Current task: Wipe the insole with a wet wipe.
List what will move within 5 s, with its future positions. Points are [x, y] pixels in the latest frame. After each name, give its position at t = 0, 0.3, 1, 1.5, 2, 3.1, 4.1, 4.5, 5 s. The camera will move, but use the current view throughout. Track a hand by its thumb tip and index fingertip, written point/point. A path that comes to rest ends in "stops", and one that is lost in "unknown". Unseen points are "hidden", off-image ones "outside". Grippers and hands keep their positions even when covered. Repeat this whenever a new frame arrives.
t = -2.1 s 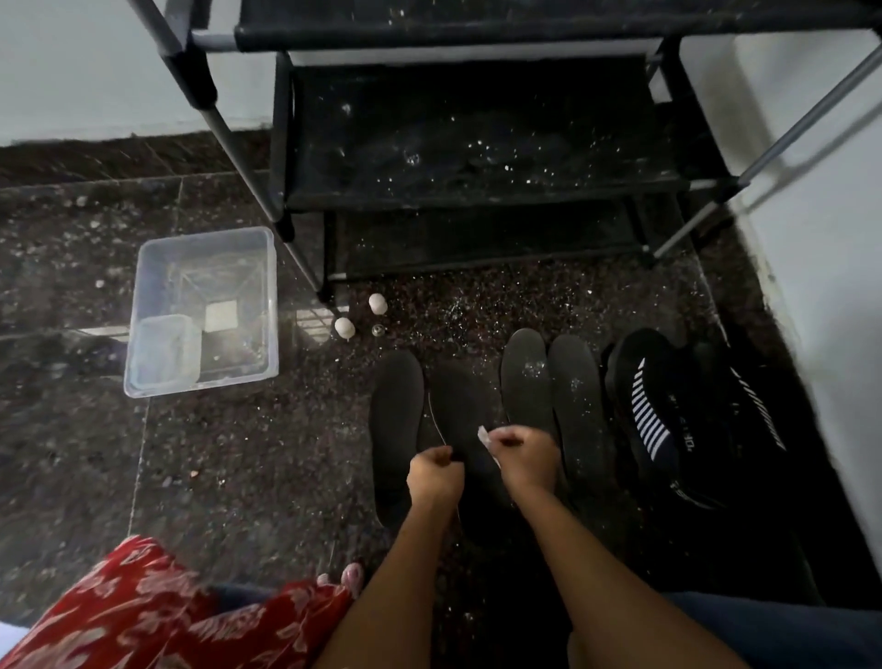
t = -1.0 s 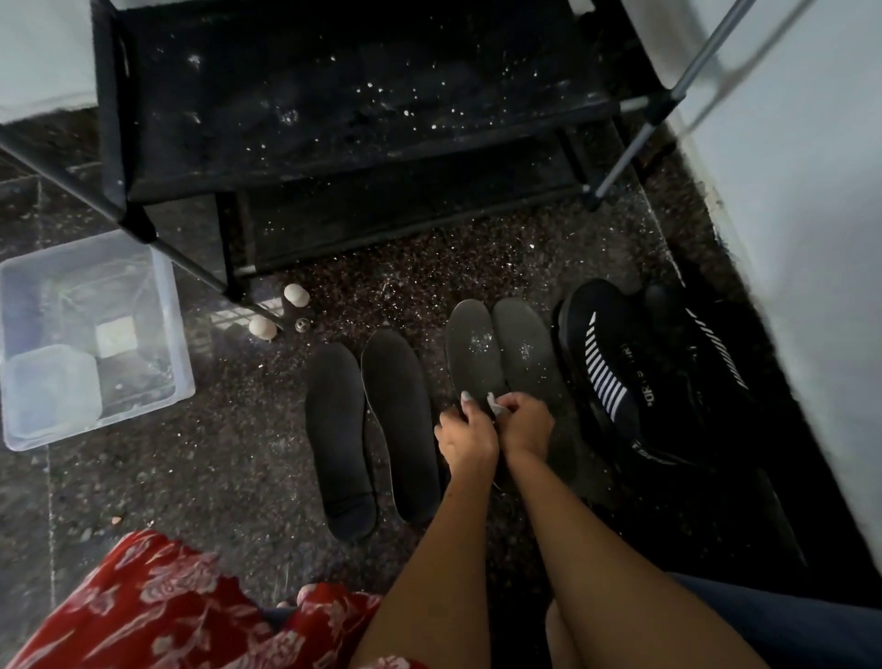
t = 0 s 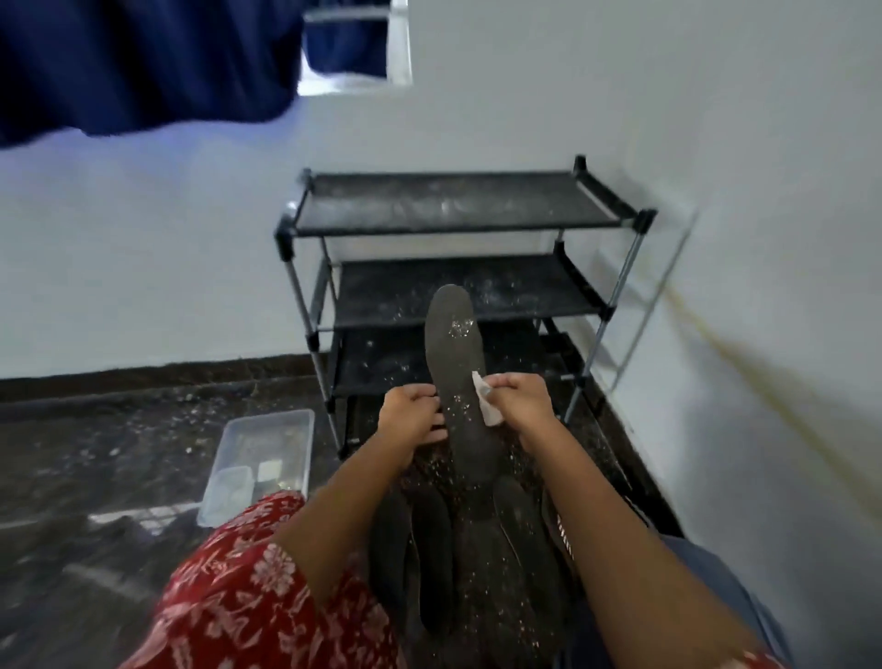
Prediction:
dark grey insole: [463, 386] [439, 409] [399, 425] [398, 413] [421, 445] [435, 455] [437, 459] [428, 471] [432, 462]
white wet wipe: [487, 400] [476, 430] [441, 443] [380, 396] [418, 394] [439, 378] [450, 383] [422, 405] [433, 388]
left hand: [433, 401]/[440, 391] [402, 407]/[416, 406] [360, 394]/[382, 389] [379, 394]/[400, 392] [401, 404]/[428, 407] [416, 412]/[440, 415] [415, 405]/[445, 410] [407, 404]/[431, 414] [406, 400]/[432, 404]
right hand: [481, 390]/[478, 386] [466, 422]/[463, 413] [429, 429]/[421, 424] [389, 411]/[379, 399] [431, 412]/[418, 402] [455, 394]/[443, 383] [462, 400]/[456, 393] [435, 427]/[422, 415] [449, 404]/[440, 392]

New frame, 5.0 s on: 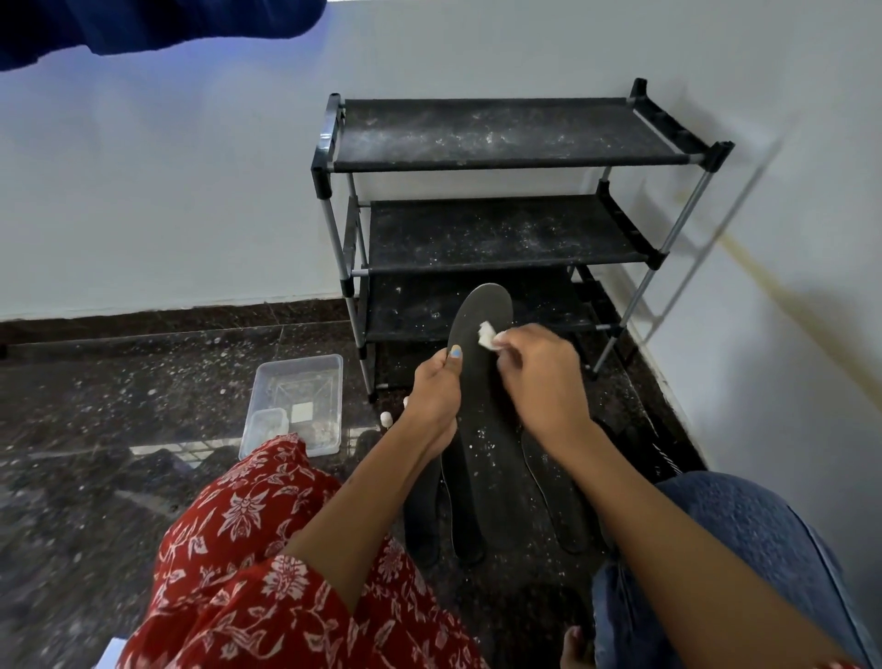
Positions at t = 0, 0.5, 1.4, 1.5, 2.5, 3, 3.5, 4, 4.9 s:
dark grey insole: [487, 411] [488, 412] [512, 428] [520, 436] [511, 463] [496, 440] stops
white wet wipe: [488, 337] [486, 332] [508, 320] [514, 322] [516, 370] [493, 391] [504, 392] [505, 367] [505, 371]
left hand: [458, 349]/[487, 353] [462, 355]/[489, 363] [488, 365]/[514, 369] [497, 376]/[522, 378] [485, 393]/[516, 401] [477, 382]/[505, 386] [479, 384]/[507, 392] [477, 388]/[506, 390] [475, 390]/[503, 393]
right hand: [505, 353]/[494, 341] [501, 349]/[488, 336] [525, 333]/[513, 320] [530, 335]/[519, 321] [529, 387]/[519, 369] [508, 410]/[494, 393] [515, 413]/[502, 400] [519, 391]/[511, 378] [524, 383]/[509, 372]

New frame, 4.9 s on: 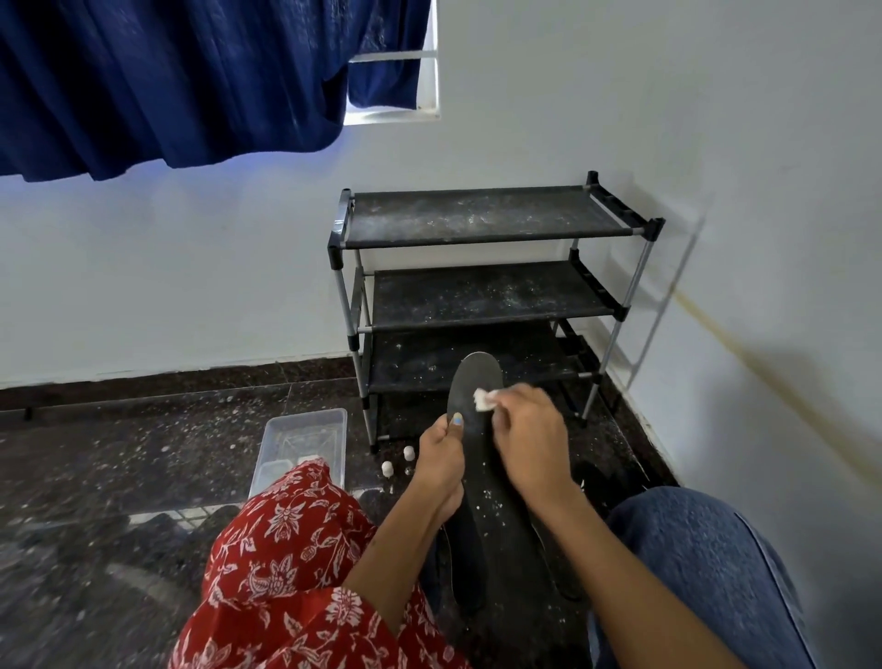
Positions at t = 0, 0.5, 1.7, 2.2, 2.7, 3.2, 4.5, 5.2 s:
dark grey insole: [484, 462] [486, 452] [497, 465] [489, 455] [486, 423] [473, 399] [466, 373] [466, 370]
white wet wipe: [484, 400] [491, 395] [498, 364] [470, 374] [475, 372] [471, 366] [455, 391] [473, 367]
left hand: [461, 418]/[484, 420] [465, 407]/[490, 406] [481, 418]/[503, 422] [470, 407]/[493, 408] [467, 382]/[490, 379] [454, 363]/[475, 365] [441, 345]/[461, 343] [452, 346]/[470, 351]
right hand: [500, 410]/[488, 401] [504, 411]/[496, 400] [506, 380]/[501, 369] [486, 383]/[476, 375] [484, 380]/[475, 372] [480, 378]/[473, 372] [460, 402]/[451, 391] [482, 362]/[472, 349]

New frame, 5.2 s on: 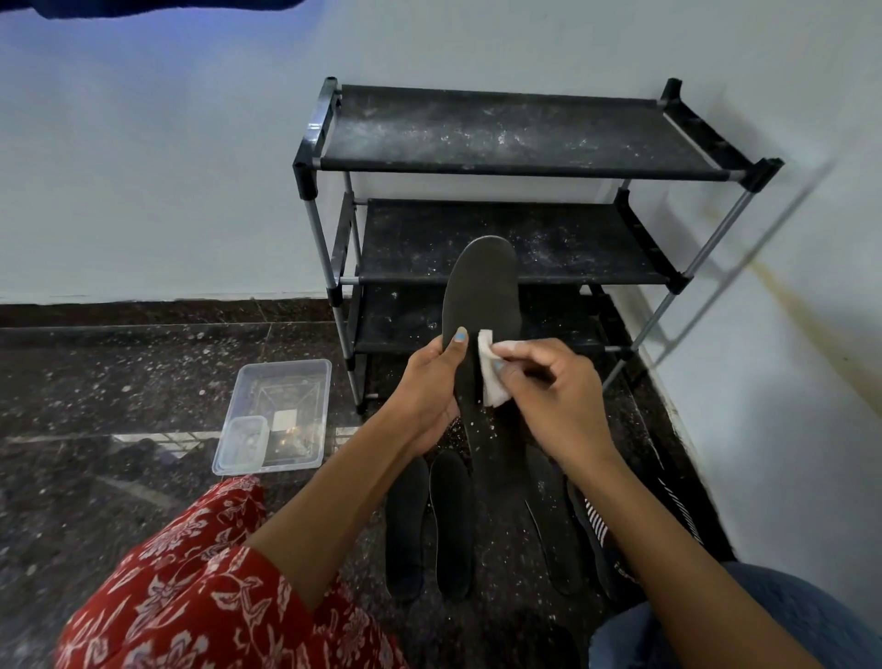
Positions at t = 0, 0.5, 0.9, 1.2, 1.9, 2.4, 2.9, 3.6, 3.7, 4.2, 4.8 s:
dark grey insole: [480, 364] [483, 374] [486, 358] [486, 364] [485, 370] [482, 362] [487, 372] [516, 356] [519, 352] [513, 347] [508, 345]
white wet wipe: [492, 370] [495, 353] [478, 370] [476, 382] [488, 359] [463, 397] [496, 364] [503, 388] [512, 381] [515, 376] [490, 391]
left hand: [463, 332]/[487, 337] [467, 339]/[495, 340] [464, 333]/[488, 335] [464, 338]/[487, 339] [467, 332]/[493, 332] [460, 333]/[483, 334] [469, 333]/[495, 336] [504, 339]/[526, 344] [506, 347]/[533, 352] [504, 354]/[522, 359] [492, 343]/[511, 343]
right hand: [504, 364]/[493, 344] [497, 364]/[502, 358] [491, 382]/[485, 373] [489, 392]/[485, 385] [505, 372]/[500, 361] [473, 412]/[466, 402] [509, 374]/[504, 360] [513, 403]/[503, 387] [524, 395]/[517, 379] [528, 384]/[517, 372] [507, 405]/[497, 396]

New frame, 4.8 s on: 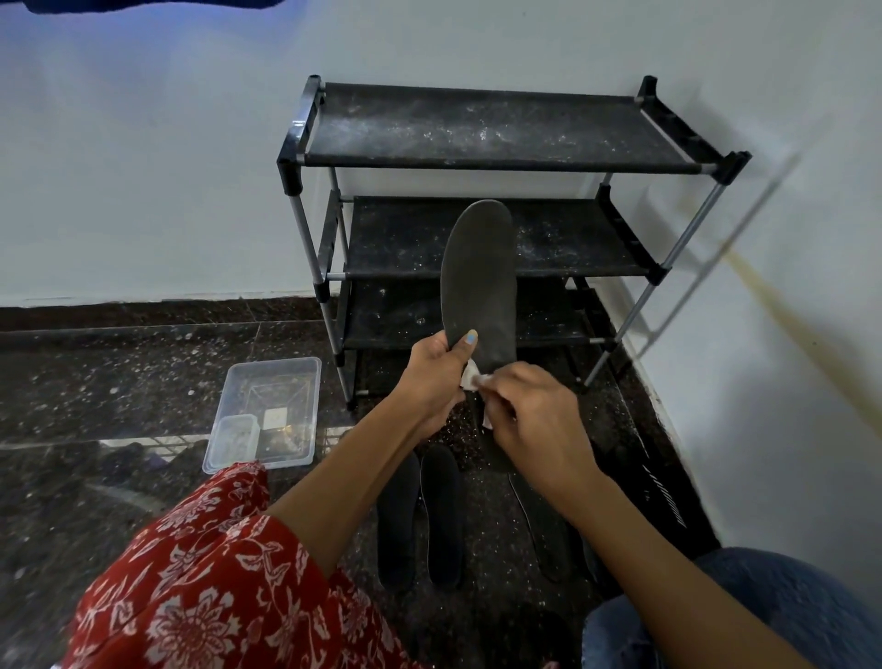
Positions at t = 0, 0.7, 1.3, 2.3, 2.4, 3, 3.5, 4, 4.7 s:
dark grey insole: [489, 334] [486, 333] [491, 337] [528, 352] [533, 343] [526, 333] [516, 334] [510, 329] [512, 336]
white wet wipe: [473, 378] [489, 369] [490, 389] [552, 440] [540, 440] [546, 421] [509, 442] [532, 420] [505, 444]
left hand: [474, 332]/[493, 332] [469, 333]/[487, 334] [476, 337]/[492, 337] [530, 397]/[553, 397] [531, 390]/[553, 388] [521, 373]/[540, 372] [509, 376]/[528, 373] stops
right hand: [488, 391]/[480, 383] [505, 385]/[499, 374] [503, 402]/[495, 392] [565, 460]/[555, 437] [555, 461]/[542, 442] [561, 441]/[552, 423] [527, 459]/[516, 443] [549, 438]/[541, 419] [528, 458]/[511, 446]

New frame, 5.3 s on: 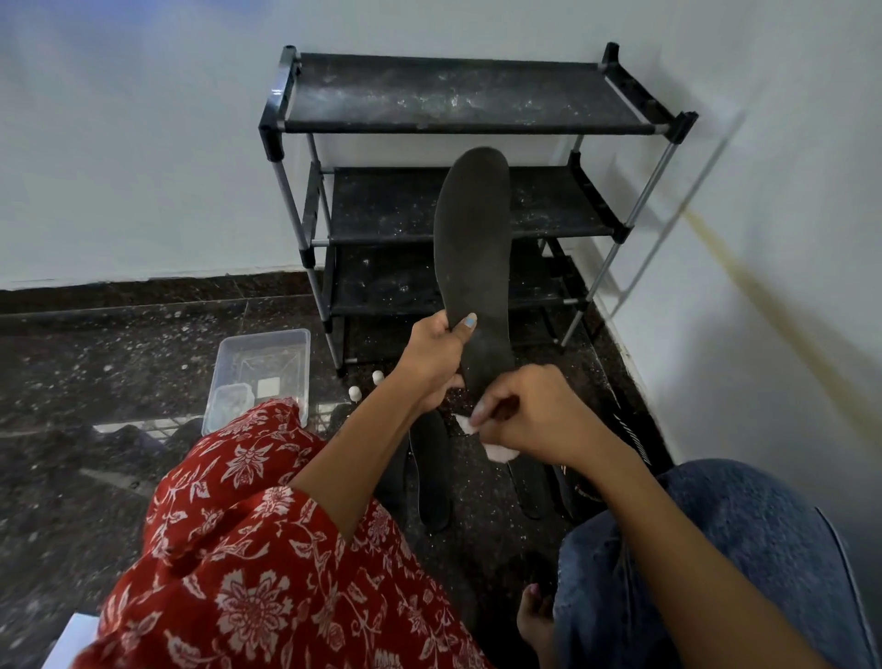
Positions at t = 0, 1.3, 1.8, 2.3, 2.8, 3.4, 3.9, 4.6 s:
dark grey insole: [477, 279] [465, 279] [441, 259] [452, 263] [530, 339] [494, 306] [522, 435] [484, 326]
white wet wipe: [482, 439] [470, 442] [549, 523] [562, 423] [561, 395] [601, 390] [672, 437] [624, 331]
left hand: [471, 317]/[487, 315] [464, 313]/[475, 314] [439, 293]/[453, 285] [448, 295]/[467, 284] [504, 371]/[534, 379] [474, 340]/[503, 343] [476, 436]/[492, 455] [471, 339]/[486, 342]
right hand: [482, 429]/[474, 424] [473, 430]/[477, 429] [535, 515]/[529, 503] [569, 415]/[539, 407] [543, 377]/[530, 347] [615, 372]/[593, 365] [639, 356]/[621, 350] [625, 305]/[618, 284]

